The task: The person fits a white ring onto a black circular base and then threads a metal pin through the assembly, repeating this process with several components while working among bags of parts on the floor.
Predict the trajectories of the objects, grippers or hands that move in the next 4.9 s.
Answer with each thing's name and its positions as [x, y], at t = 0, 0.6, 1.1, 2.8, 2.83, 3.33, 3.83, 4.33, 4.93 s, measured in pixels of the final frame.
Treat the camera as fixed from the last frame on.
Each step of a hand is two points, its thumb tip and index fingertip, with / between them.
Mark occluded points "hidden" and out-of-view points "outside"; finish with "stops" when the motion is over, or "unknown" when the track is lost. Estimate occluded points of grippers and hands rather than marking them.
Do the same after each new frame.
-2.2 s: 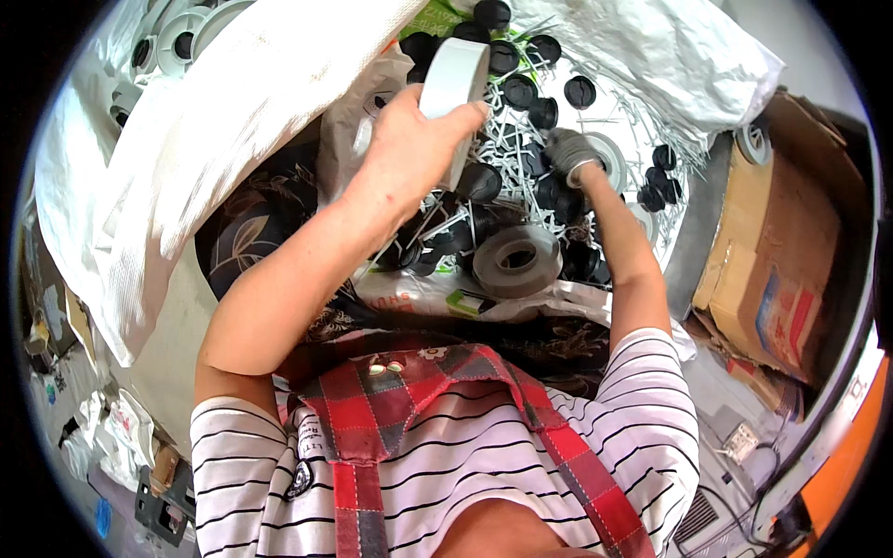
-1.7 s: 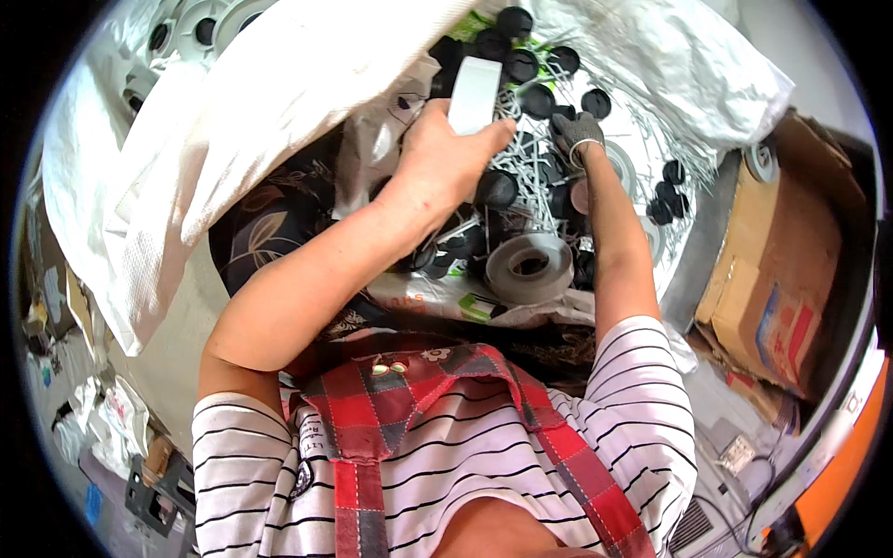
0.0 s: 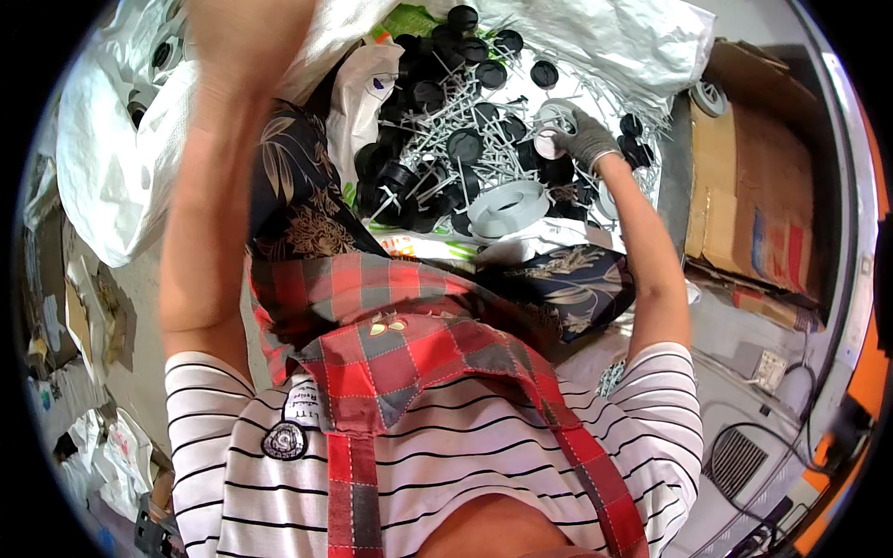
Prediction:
white plastic ring: [560, 121] [557, 134] [447, 123] [456, 58] [456, 58] hidden hidden hidden hidden
white plastic ring: [508, 209] [508, 209] [508, 209] [508, 209] [508, 209] [486, 180] [426, 131] [451, 116] [479, 154]
black round cap: hidden hidden hidden hidden hidden hidden [497, 125] [479, 95] [502, 164]
small whitish plastic cup: [548, 142] [533, 149] [492, 160] hidden hidden hidden [481, 228] stops
right hand: [547, 131]/[570, 105] [531, 161]/[548, 138] [496, 179]/[491, 141] [495, 156]/[516, 158] [503, 152]/[526, 158] [511, 173]/[508, 162] [493, 128]/[509, 133] [492, 124]/[501, 107] [500, 191]/[497, 114]

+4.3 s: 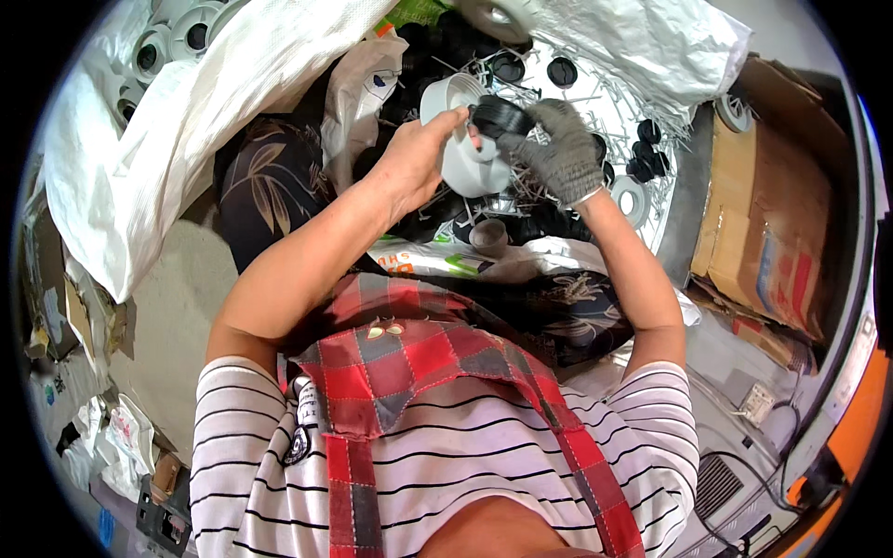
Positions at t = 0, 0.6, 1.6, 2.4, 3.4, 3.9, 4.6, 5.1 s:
white plastic ring: [466, 135] [493, 205] outside hidden hidden hidden hidden hidden
white plastic ring: [628, 202] hidden [621, 209] [469, 185] [463, 182] [443, 145] [419, 116] [405, 94]
black round cap: [500, 119] [517, 222] outside hidden hidden hidden hidden hidden
bunch of grey pins: hidden hidden hidden [528, 143] [555, 146] [690, 389] hidden hidden
left hand: [466, 115]/[476, 123] [485, 178]/[504, 172] outside [482, 168]/[479, 164] [479, 180]/[478, 171] [455, 118]/[456, 124] [447, 86]/[447, 96] [424, 79]/[416, 82]
right hand: [511, 141]/[522, 121] [513, 229]/[518, 149] [621, 178]/[626, 188] [535, 119]/[529, 108] [585, 175]/[577, 151] [670, 400]/[680, 390] [732, 459]/[726, 457] [646, 206]/[658, 200]

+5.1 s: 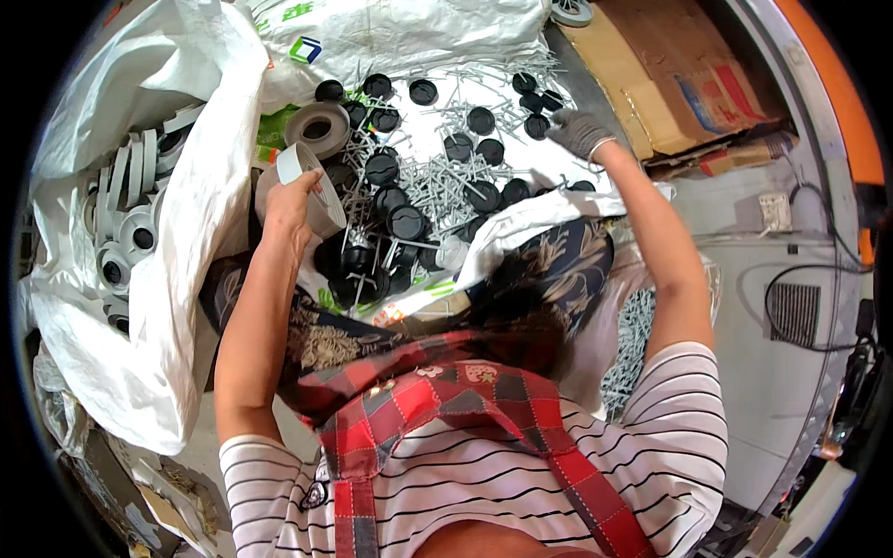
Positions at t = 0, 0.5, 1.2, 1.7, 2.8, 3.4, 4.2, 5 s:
white plastic ring: [311, 188] [327, 164] [327, 190] [331, 176] [337, 174] [330, 175] [333, 182] [312, 149]
bunch of grey pins: [435, 181] [435, 181] [435, 181] [430, 168] [402, 122] [403, 114] [374, 130] [374, 130]
left hand: [316, 169]/[313, 175] [335, 165]/[330, 165] [331, 195]/[321, 199] [334, 184]/[326, 186] [345, 182]/[334, 187] [336, 181]/[324, 188] [335, 188]/[325, 192] [325, 158]/[313, 161]
right hand: [547, 136]/[556, 123] [539, 115]/[554, 101] [522, 86]/[539, 68] [476, 167]/[476, 153] [507, 83]/[521, 82] [387, 114]/[391, 106] [546, 130]/[548, 136] [427, 171]/[427, 159]

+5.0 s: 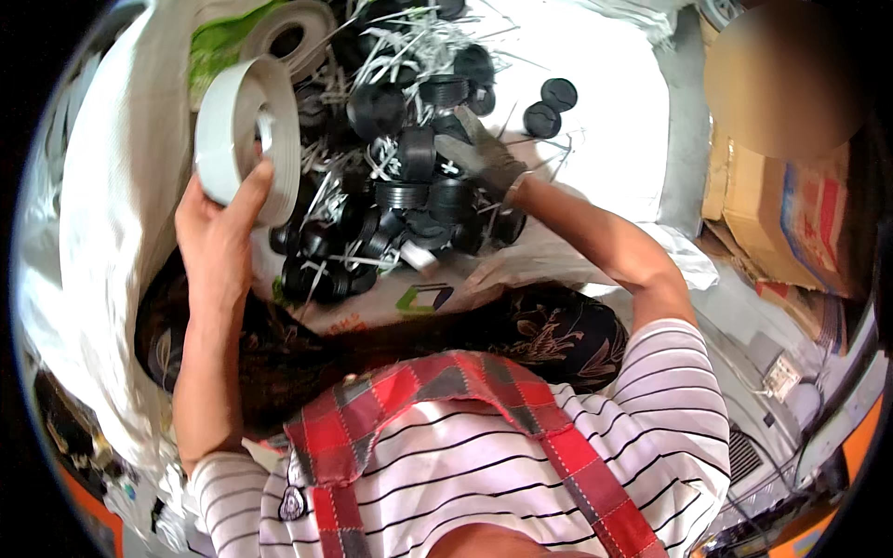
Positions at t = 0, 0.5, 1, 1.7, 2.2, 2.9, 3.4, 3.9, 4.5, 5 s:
white plastic ring: [248, 141] [214, 159] [220, 142] [298, 214] [278, 234] hidden hidden hidden hidden hidden
white plastic ring: [289, 39] [289, 39] [289, 39] [289, 39] [289, 39] [291, 66] [294, 91] [239, 133] [311, 224] [346, 313]
black round cap: hidden hidden [467, 94] [346, 179] [305, 234] hidden hidden hidden hidden hidden
black round cap: hidden hidden hidden hidden hidden hidden hidden [353, 126] [345, 196] [381, 301]
left hand: [263, 168]/[254, 152] [249, 154]/[243, 143] [253, 155]/[253, 143] [285, 206]/[319, 183] [286, 246]/[317, 218] [171, 265]/[145, 197] [256, 156]/[259, 149] [259, 170]/[251, 153] [267, 241]/[299, 210] [326, 339]/[356, 300]
right hand: [440, 143]/[448, 115] [492, 120]/[499, 111] [458, 92]/[469, 82] [341, 227]/[346, 126] [347, 223]/[372, 172] [287, 94]/[296, 76] [323, 128]/[318, 105] [351, 134]/[393, 100] [335, 242]/[347, 140] [394, 319]/[345, 271]

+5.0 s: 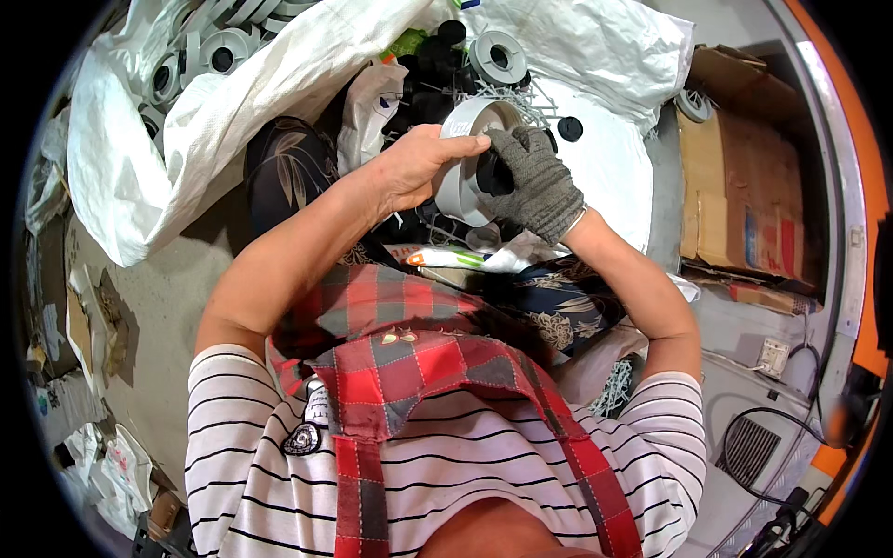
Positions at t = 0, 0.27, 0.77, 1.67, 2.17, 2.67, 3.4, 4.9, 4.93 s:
white plastic ring: [477, 160] [470, 170] [466, 146] hidden hidden hidden hidden hidden hidden
white plastic ring: [498, 57] [498, 57] [498, 57] [501, 58] [472, 78] [474, 93] [504, 149] outside outside
black round cap: [495, 169] [492, 170] [487, 149] hidden hidden hidden hidden hidden hidden
black round cap: hidden hidden hidden hidden [487, 138] [509, 140] [530, 150] outside outside
left hand: [486, 138]/[496, 144] [482, 141]/[493, 146] [482, 149]/[485, 142] [440, 63]/[429, 50] [465, 131]/[463, 103] [455, 125]/[474, 102] [499, 130]/[507, 142] [474, 16]/outside [489, 45]/[488, 1]
right hand: [489, 199]/[491, 132] [486, 199]/[488, 141] [487, 166]/[491, 166] [470, 82]/[494, 54] [496, 138]/[481, 127] [524, 196]/[521, 178] [514, 177]/[532, 123] [525, 122]/[530, 119] [518, 121]/[523, 114]

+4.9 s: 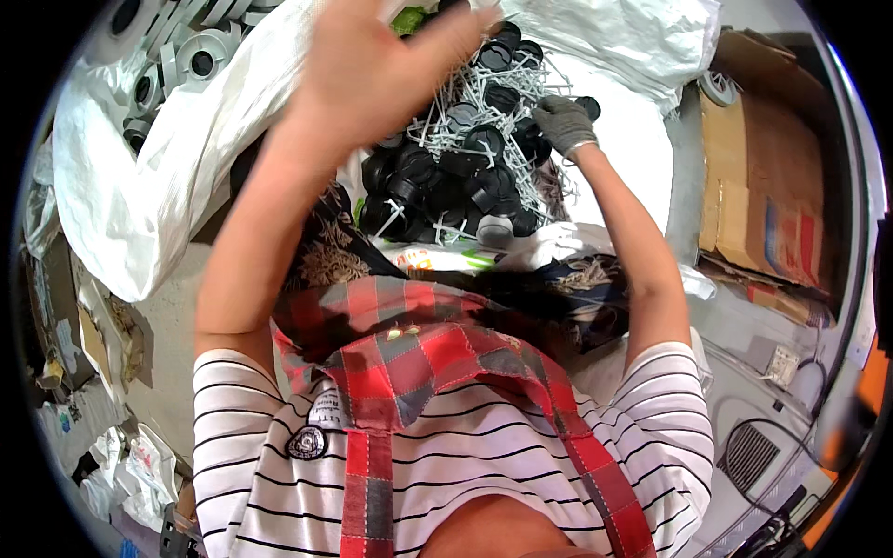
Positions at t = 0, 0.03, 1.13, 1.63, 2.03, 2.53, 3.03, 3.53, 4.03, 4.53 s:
bunch of grey pins: [495, 105] [495, 105] [495, 105] [495, 105] [495, 105] [495, 105] [503, 89] [503, 100] [505, 111] [543, 109]
left hand: [472, 6]/outside [494, 39]/outside [448, 31]/[437, 11] [471, 32]/[462, 16] [480, 32]/[473, 21] [469, 48]/[468, 31] [459, 52]/[464, 30] [463, 47]/[468, 26] [462, 37]/[464, 26] [444, 10]/[446, 7]
right hand: [538, 107]/[543, 101] [531, 104]/[536, 96] [550, 160]/[561, 144] [573, 200]/[570, 214] [543, 164]/[541, 169] [560, 96]/[559, 87] [511, 84]/[525, 88] [498, 112]/[526, 94] [520, 124]/[527, 125] [584, 127]/[585, 121]

